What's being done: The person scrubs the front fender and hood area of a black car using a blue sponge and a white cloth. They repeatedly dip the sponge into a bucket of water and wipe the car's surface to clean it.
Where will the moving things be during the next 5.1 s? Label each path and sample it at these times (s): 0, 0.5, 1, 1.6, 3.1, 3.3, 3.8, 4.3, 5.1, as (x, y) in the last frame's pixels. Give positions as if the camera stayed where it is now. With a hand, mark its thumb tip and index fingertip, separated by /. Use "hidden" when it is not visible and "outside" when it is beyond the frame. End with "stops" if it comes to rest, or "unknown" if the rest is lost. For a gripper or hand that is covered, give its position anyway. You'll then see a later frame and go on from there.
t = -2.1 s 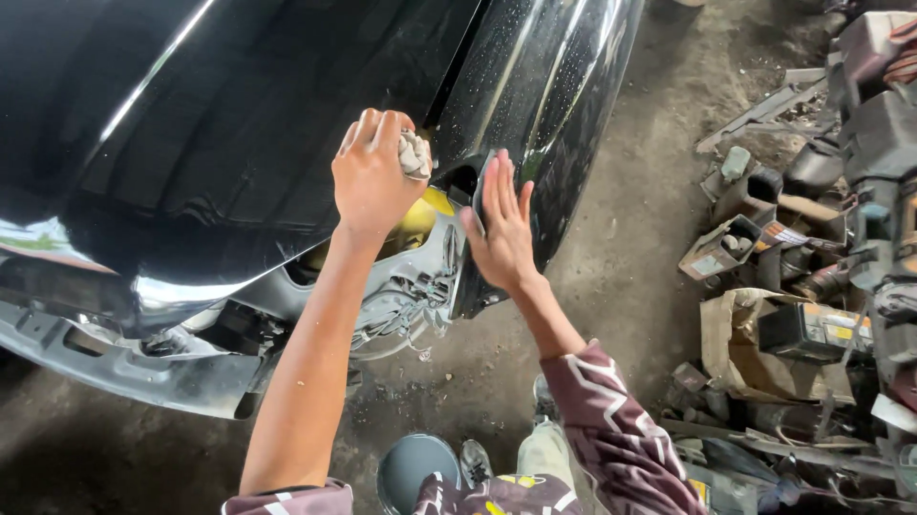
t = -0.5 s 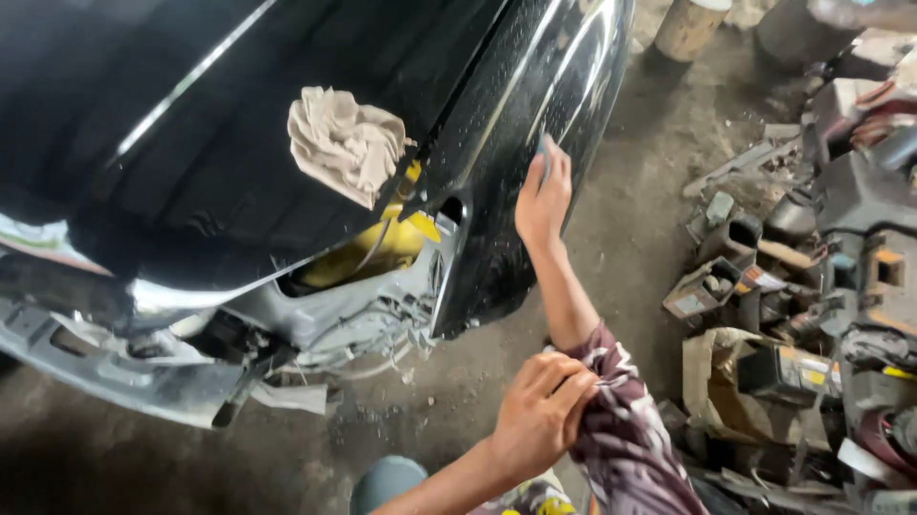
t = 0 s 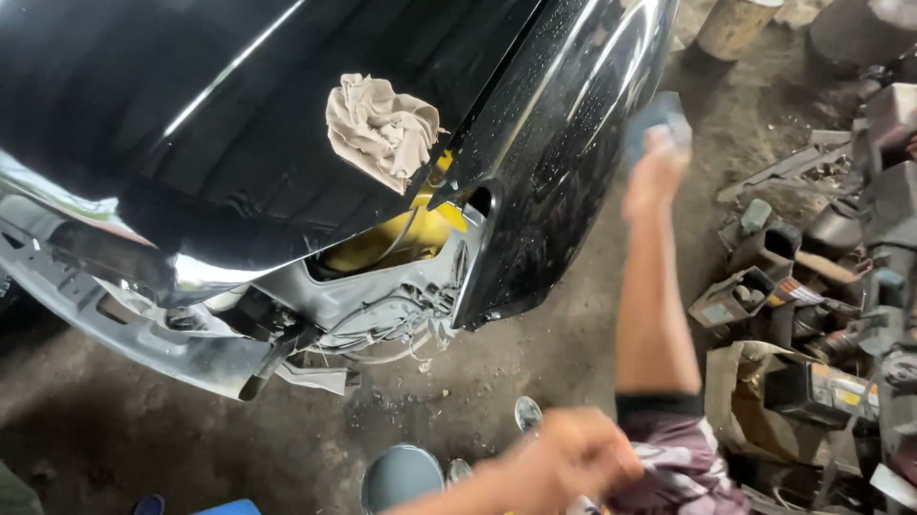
crumpled white cloth: (381, 130) (381, 122) (387, 121) (380, 111) (444, 101) (444, 96) (500, 93) (549, 65) (454, 94)
thin blue-gray sponge pad: (656, 129) (500, 233) (542, 149) (482, 231) (620, 65) (534, 202) (563, 123) (592, 65) (612, 58)
left hand: (621, 458)/(621, 464) (455, 160)/(410, 97) (439, 134)/(418, 110) (436, 124)/(412, 102) (492, 83)/(476, 78) (490, 82)/(472, 73) (522, 81)/(523, 49) (557, 70)/(554, 45) (488, 67)/(475, 50)
right hand: (651, 134)/(654, 122) (474, 260)/(509, 216) (513, 186)/(546, 145) (472, 246)/(503, 189) (590, 99)/(618, 54) (559, 193)/(571, 133) (555, 161)/(571, 105) (554, 118)/(587, 65) (580, 97)/(610, 45)

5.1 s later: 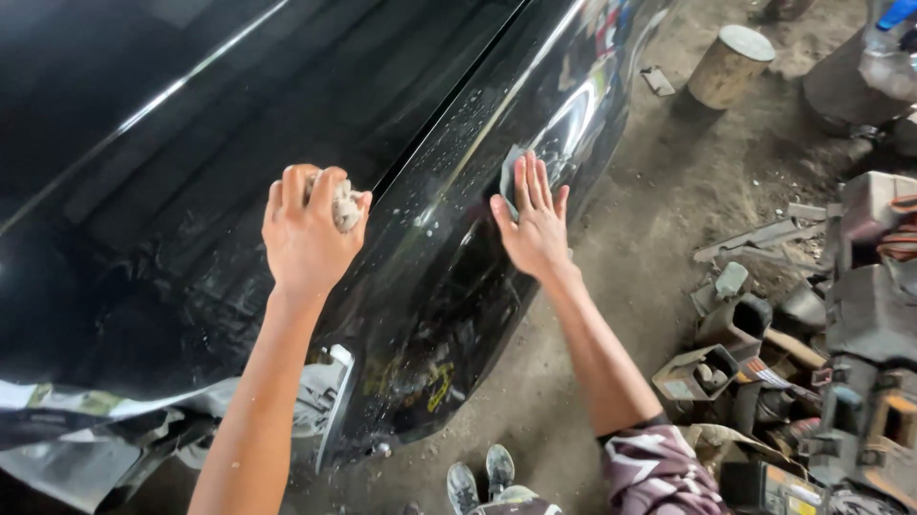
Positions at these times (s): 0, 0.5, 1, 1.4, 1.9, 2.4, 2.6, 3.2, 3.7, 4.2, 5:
crumpled white cloth: (341, 205) (336, 198) (326, 199) (327, 208) (322, 212) (323, 224) (321, 220) (329, 222) (329, 233) stops
thin blue-gray sponge pad: (514, 179) (467, 230) (419, 322) (385, 381) (402, 319) (421, 293) (387, 379) (437, 332) (466, 281) (474, 296) (499, 278)
left hand: (362, 193)/(341, 178) (358, 188)/(336, 172) (350, 192)/(328, 175) (350, 203)/(328, 182) (353, 219)/(339, 191) (355, 224)/(340, 201) (353, 222)/(339, 201) (360, 225)/(345, 206) (357, 232)/(344, 214) stops
right hand: (479, 217)/(514, 164) (471, 231)/(504, 184) (456, 285)/(460, 239) (400, 368)/(428, 306) (386, 336)/(416, 296) (393, 328)/(427, 287) (373, 381)/(410, 338) (407, 359)/(448, 324) (434, 308)/(480, 275) (442, 319)/(490, 289) (464, 305)/(510, 278)

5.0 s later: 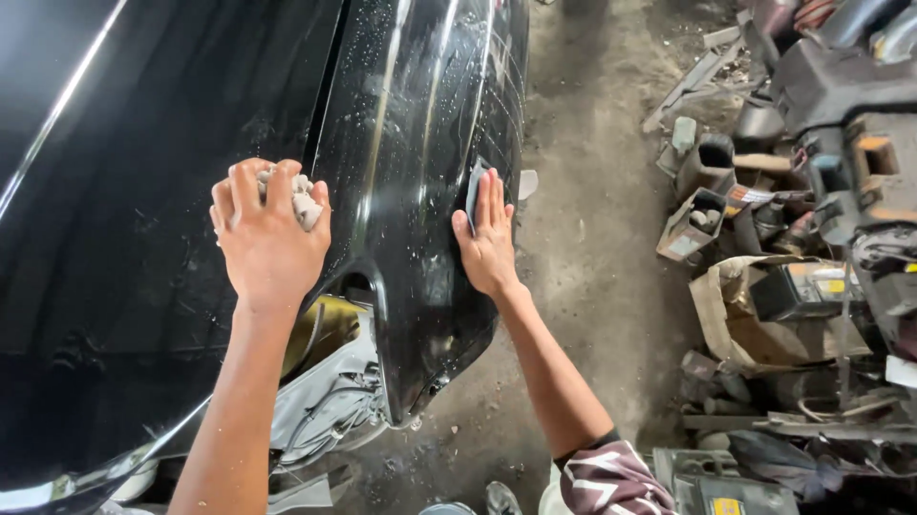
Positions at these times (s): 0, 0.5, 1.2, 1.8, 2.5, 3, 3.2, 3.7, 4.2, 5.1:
crumpled white cloth: (294, 197) (288, 189) (295, 197) (283, 202) (295, 197) (288, 197) (286, 208) (276, 204) (272, 210) (281, 198)
thin blue-gray sponge pad: (477, 195) (486, 214) (494, 212) (460, 205) (488, 321) (454, 358) (487, 228) (450, 185) (403, 260) (456, 165)
left hand: (317, 186)/(295, 176) (307, 184)/(288, 170) (310, 185)/(293, 173) (309, 190)/(288, 173) (309, 196)/(293, 180) (308, 192)/(289, 181) (304, 197)/(285, 184) (301, 195)/(278, 180) (298, 195)/(274, 180) (311, 183)/(284, 171)
right hand: (454, 235)/(487, 191) (459, 250)/(493, 207) (470, 237)/(507, 198) (436, 248)/(466, 200) (457, 349)/(493, 313) (444, 355)/(478, 319) (461, 255)/(496, 222) (419, 234)/(450, 184) (389, 287)/(411, 233) (437, 198)/(465, 145)

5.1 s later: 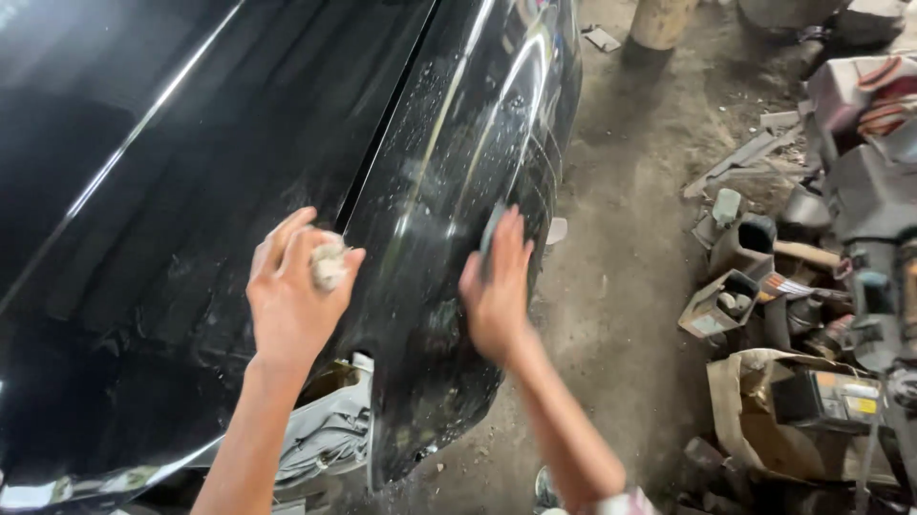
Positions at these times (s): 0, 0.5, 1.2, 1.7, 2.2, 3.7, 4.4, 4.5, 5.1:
crumpled white cloth: (325, 262) (479, 170) (379, 175) (362, 196) (361, 197) (368, 200) stops
thin blue-gray sponge pad: (493, 236) (465, 300) (516, 177) (496, 208) (467, 309) (537, 171) (494, 319) (519, 224) (547, 164)
left hand: (355, 249)/(333, 238) (474, 183)/(464, 167) (402, 171)/(377, 150) (405, 198)/(358, 168) (405, 202)/(358, 179) (408, 195)/(365, 177) stops
right hand: (469, 264)/(505, 219) (455, 312)/(486, 254) (489, 222)/(506, 184) (477, 237)/(505, 183) (462, 326)/(487, 253) (517, 204)/(541, 162) (481, 326)/(508, 267) (506, 256)/(527, 202) (527, 190)/(545, 156)

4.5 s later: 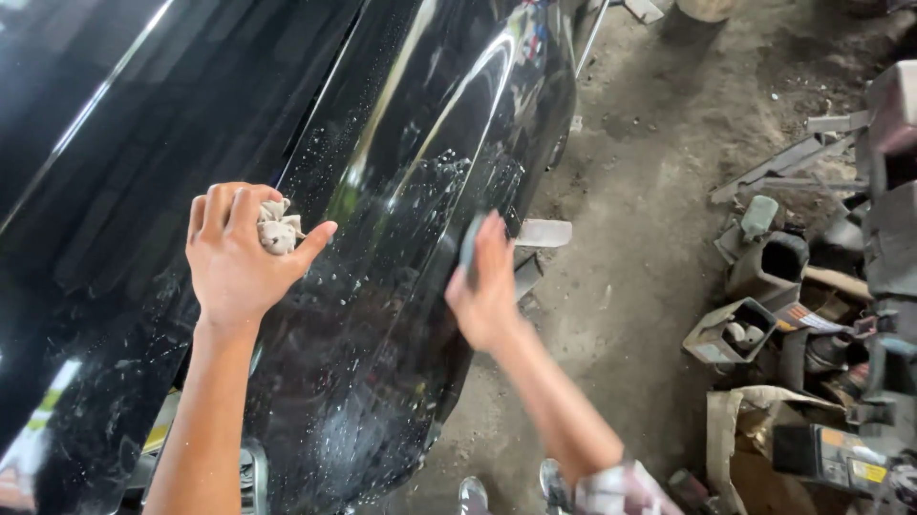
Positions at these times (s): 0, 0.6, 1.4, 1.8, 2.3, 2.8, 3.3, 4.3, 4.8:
thin blue-gray sponge pad: (473, 248) (515, 180) (475, 193) (442, 229) (495, 179) (503, 192) (502, 243) (500, 288) (524, 223)
left hand: (324, 223)/(274, 207) (326, 222)/(274, 207) (323, 226)/(269, 208) (325, 227)/(270, 207) (326, 228)/(273, 208) (324, 222)/(276, 208) (328, 215)/(283, 204) (336, 216)/(293, 206) (335, 222)/(291, 212)
right hand: (456, 280)/(482, 224) (491, 207)/(514, 171) (456, 234)/(476, 180) (422, 292)/(449, 215) (476, 209)/(500, 172) (478, 231)/(507, 192) (483, 255)/(519, 217) (490, 290)/(519, 258) (503, 249)/(527, 220)

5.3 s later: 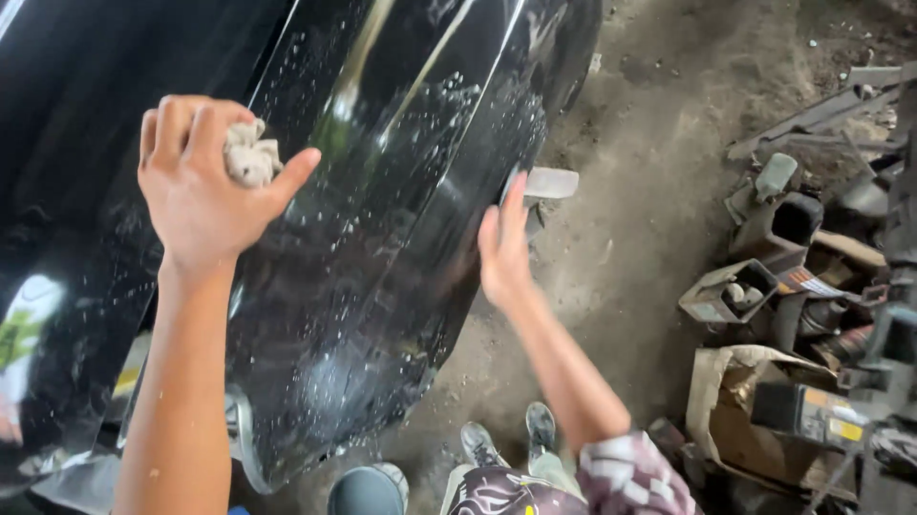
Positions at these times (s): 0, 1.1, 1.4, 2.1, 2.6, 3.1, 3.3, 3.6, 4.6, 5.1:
crumpled white cloth: (249, 153) (174, 226) (140, 223) (376, 268) (417, 385) outside outside outside hidden hidden
thin blue-gray sponge pad: (512, 187) (406, 401) (425, 349) (496, 365) (512, 382) outside outside outside (365, 466) (395, 472)
left hand: (302, 155)/(241, 134) (191, 229)/(172, 222) (171, 222)/(134, 224) (418, 277)/(386, 238) (453, 426)/(453, 403) outside outside outside unknown
right hand: (483, 224)/(515, 186) (397, 383)/(443, 353) (404, 348)/(449, 315) (500, 369)/(496, 361) (514, 391)/(512, 382) outside outside outside (377, 466)/(370, 458) (397, 482)/(402, 456)

